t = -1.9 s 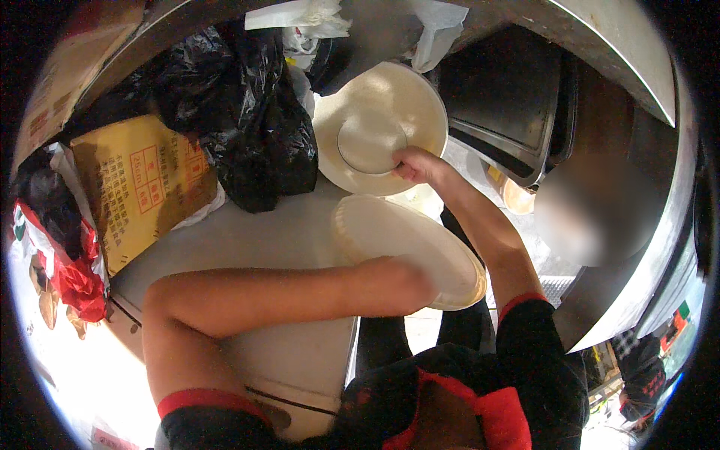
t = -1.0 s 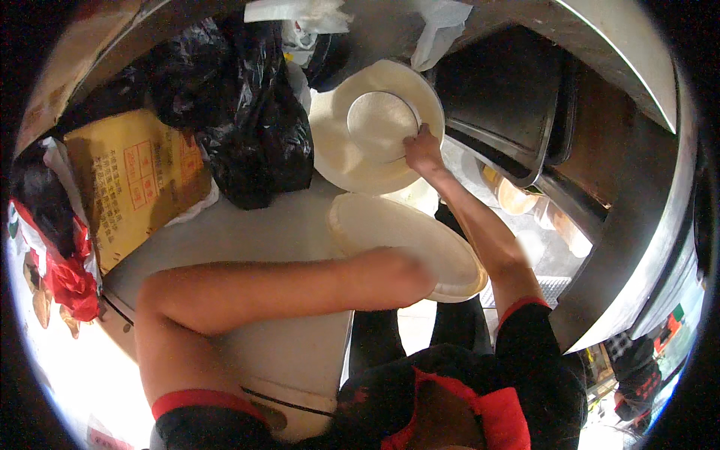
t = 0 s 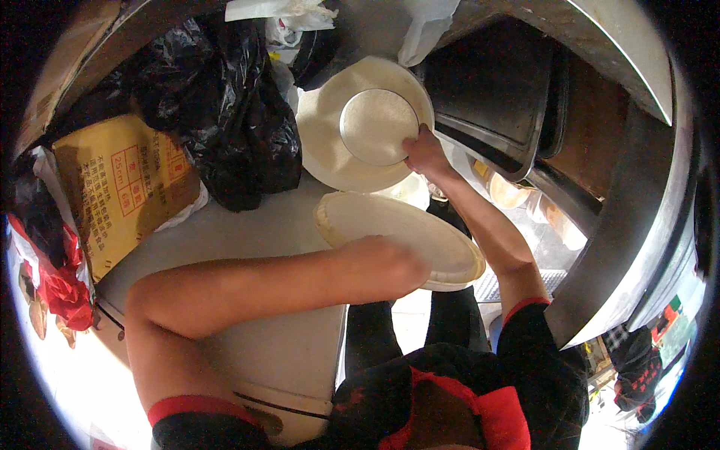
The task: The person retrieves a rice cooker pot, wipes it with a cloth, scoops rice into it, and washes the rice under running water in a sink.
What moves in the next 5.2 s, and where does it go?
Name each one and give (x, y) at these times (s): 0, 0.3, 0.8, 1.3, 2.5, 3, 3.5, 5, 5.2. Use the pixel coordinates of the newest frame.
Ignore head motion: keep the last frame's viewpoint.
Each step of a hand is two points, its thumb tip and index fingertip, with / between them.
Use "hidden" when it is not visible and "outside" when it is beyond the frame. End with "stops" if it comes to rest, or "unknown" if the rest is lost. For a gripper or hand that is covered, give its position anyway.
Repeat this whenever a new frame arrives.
white enamel bowl: (379, 127) (381, 120) (378, 125) (435, 162) (471, 270) (480, 369) hidden outside outside
round white bucket lid: (401, 238) (401, 240) (401, 238) (386, 236) (371, 134) (387, 160) stops
left hand: (400, 281)/(401, 272) (402, 281)/(402, 273) (401, 280)/(403, 271) (352, 257)/(353, 252) (306, 97)/(315, 85) unknown
right hand: (406, 144)/(407, 135) (408, 140)/(410, 138) (404, 143)/(401, 141) (458, 183)/(453, 172) (486, 292)/(482, 280) (511, 392)/(504, 368) unknown

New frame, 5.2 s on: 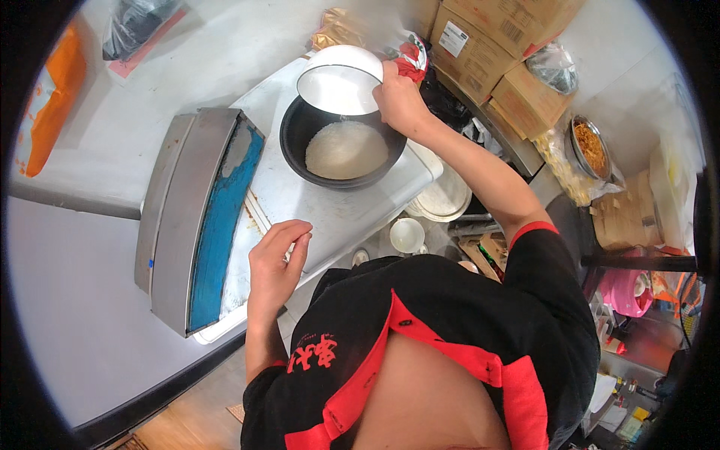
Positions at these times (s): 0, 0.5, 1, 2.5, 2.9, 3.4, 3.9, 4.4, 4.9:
white enamel bowl: (342, 81) (352, 76) (494, 179) hidden hidden hidden hidden hidden hidden
round white bucket lid: (443, 193) (443, 193) hidden (447, 171) (438, 177) (439, 177) (433, 185) (437, 180) (431, 186)
black plastic bag: (444, 103) (444, 103) (444, 103) (444, 103) (444, 103) (444, 103) (430, 130) (441, 133) (425, 134)
left hand: (305, 236)/(306, 228) (347, 232)/(350, 225) (421, 244)/(421, 243) (428, 172)/(425, 176) (415, 182)/(410, 187) (420, 176)/(411, 173) (402, 155)/(394, 146) (414, 170)/(412, 156) (390, 197)/(381, 187)
right hand: (380, 87)/(387, 76) (393, 88)/(399, 81) (507, 207)/(496, 210) (433, 199)/(434, 196) (430, 205)/(437, 201) (454, 205)/(448, 202) (443, 210)/(443, 212) (436, 209)/(435, 211) (441, 207)/(439, 217)

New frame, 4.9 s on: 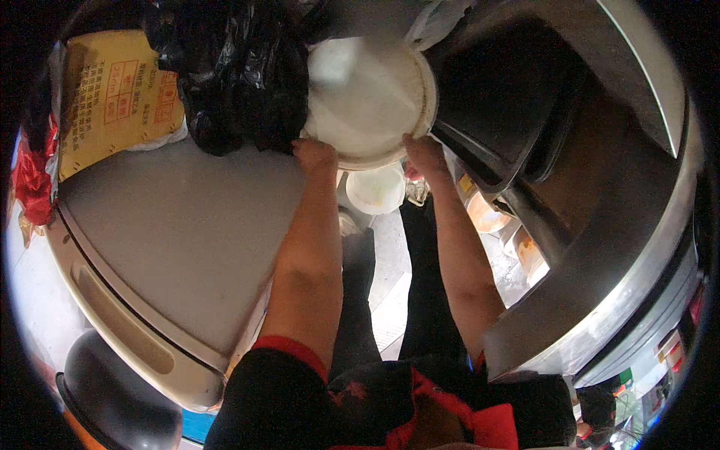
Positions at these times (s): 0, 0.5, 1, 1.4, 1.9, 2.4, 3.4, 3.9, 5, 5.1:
round white bucket lid: (367, 101) (365, 102) (356, 101) (362, 131) (362, 131) (362, 131) (362, 131) (362, 131) hidden hidden
black rice cooker pot: (118, 396) (118, 396) (118, 396) (118, 396) (118, 396) (115, 395) outside outside (592, 406) (596, 406)
left hand: (317, 146)/(296, 142) (312, 150)/(298, 147) (322, 150)/(295, 140) (387, 287)/(381, 291) outside (144, 402)/(147, 382) outside outside/(510, 449) (586, 410)/(589, 402) (590, 411)/(593, 404)
right hand: (402, 136)/(408, 151) (399, 137)/(404, 158) (388, 121)/(394, 128) (401, 198)/(400, 213) unknown

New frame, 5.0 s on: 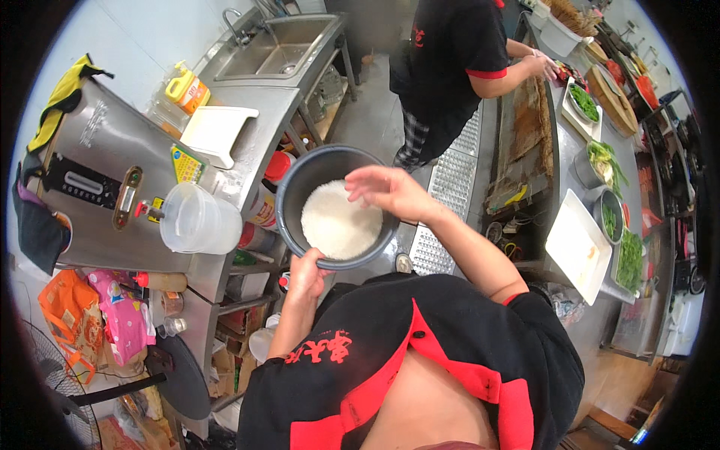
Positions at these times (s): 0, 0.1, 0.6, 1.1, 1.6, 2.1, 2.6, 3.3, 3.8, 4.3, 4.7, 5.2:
black rice cooker pot: (338, 207) (337, 185) (320, 108) (266, 67) (239, 87) (249, 73) (253, 56) (262, 46) (276, 29) (303, 19) (280, 29) (258, 39)
left hand: (320, 253)/(323, 239) (322, 233)/(325, 221) (308, 142)/(309, 137) (263, 93)/(261, 93) (262, 94)/(257, 103) (277, 78)/(273, 85) (269, 66)/(266, 71) (282, 52)/(277, 60) (278, 36)/(267, 46) (242, 40)/(244, 47) (244, 47)/(236, 49) (247, 10)/(241, 8)
right hand: (366, 198)/(349, 183) (376, 162)/(359, 151) (337, 65)/(322, 74) (283, 10)/(279, 16) (244, 41)/(244, 36) (235, 40)/(239, 43) (249, 41)/(243, 44) (238, 59)/(239, 62) (294, 25)/(291, 32) (326, 15)/(321, 16) (302, 23)/(300, 24) (278, 28)/(275, 32)

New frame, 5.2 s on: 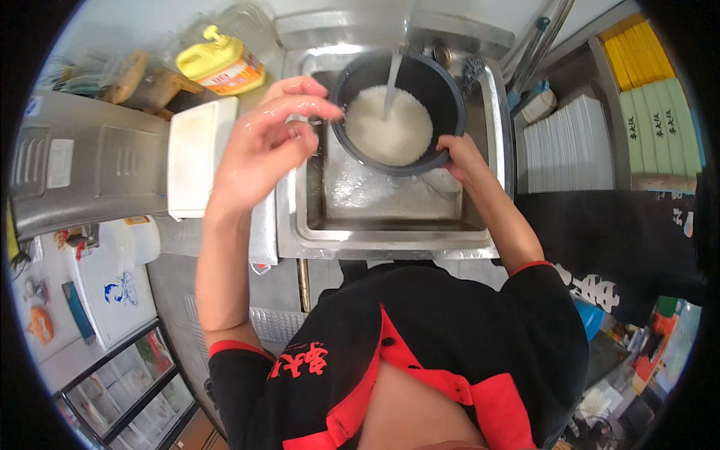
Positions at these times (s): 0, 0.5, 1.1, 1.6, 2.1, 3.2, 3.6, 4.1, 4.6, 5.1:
black rice cooker pot: (397, 111) (402, 118) (381, 109) (410, 121) (369, 103) (389, 120) (393, 122) (377, 129) (386, 132) (394, 129)
left hand: (317, 149)/(330, 115) (355, 232)/(366, 293) (408, 300)/(356, 425) (252, 224)/(253, 190) (267, 279)/(274, 284) (297, 309)/(296, 310) (302, 309)/(299, 309) (302, 305)/(300, 307) (278, 252)/(280, 251) (320, 102)/(325, 102)
right hand: (439, 143)/(433, 136) (438, 151)/(435, 140) (420, 138)/(420, 132) (449, 144)/(446, 146) (362, 138)/(356, 136) (426, 140)/(423, 139) (428, 142)/(423, 140) (416, 146)/(411, 142) (427, 151)/(422, 149) (429, 155)/(426, 153)

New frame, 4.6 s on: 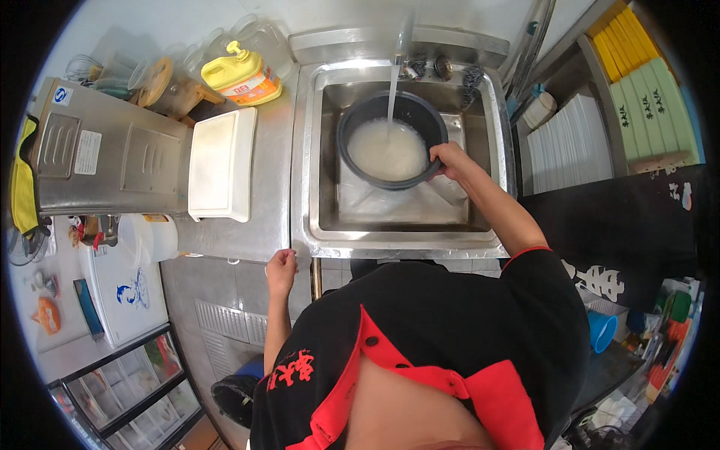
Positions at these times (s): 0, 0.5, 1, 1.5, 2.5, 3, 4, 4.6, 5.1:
black rice cooker pot: (391, 139) (399, 137) (438, 151) (410, 145) (407, 147) (400, 140) (401, 152) stops
left hand: (292, 255)/(293, 254) (329, 111)/(334, 112) (417, 86)/(405, 92) (379, 144)/(371, 152) (376, 173)/(376, 167) (371, 166)/(371, 162) (369, 176)/(368, 173) (368, 172)/(366, 165) (374, 170)/(371, 165)
right hand: (430, 155)/(425, 154) (432, 159)/(430, 158) (469, 180)/(468, 174) (447, 166)/(442, 161) (411, 191)/(415, 181) (411, 163)/(408, 153) (387, 163)/(378, 150) (395, 153)/(386, 140) (380, 166)/(374, 152)

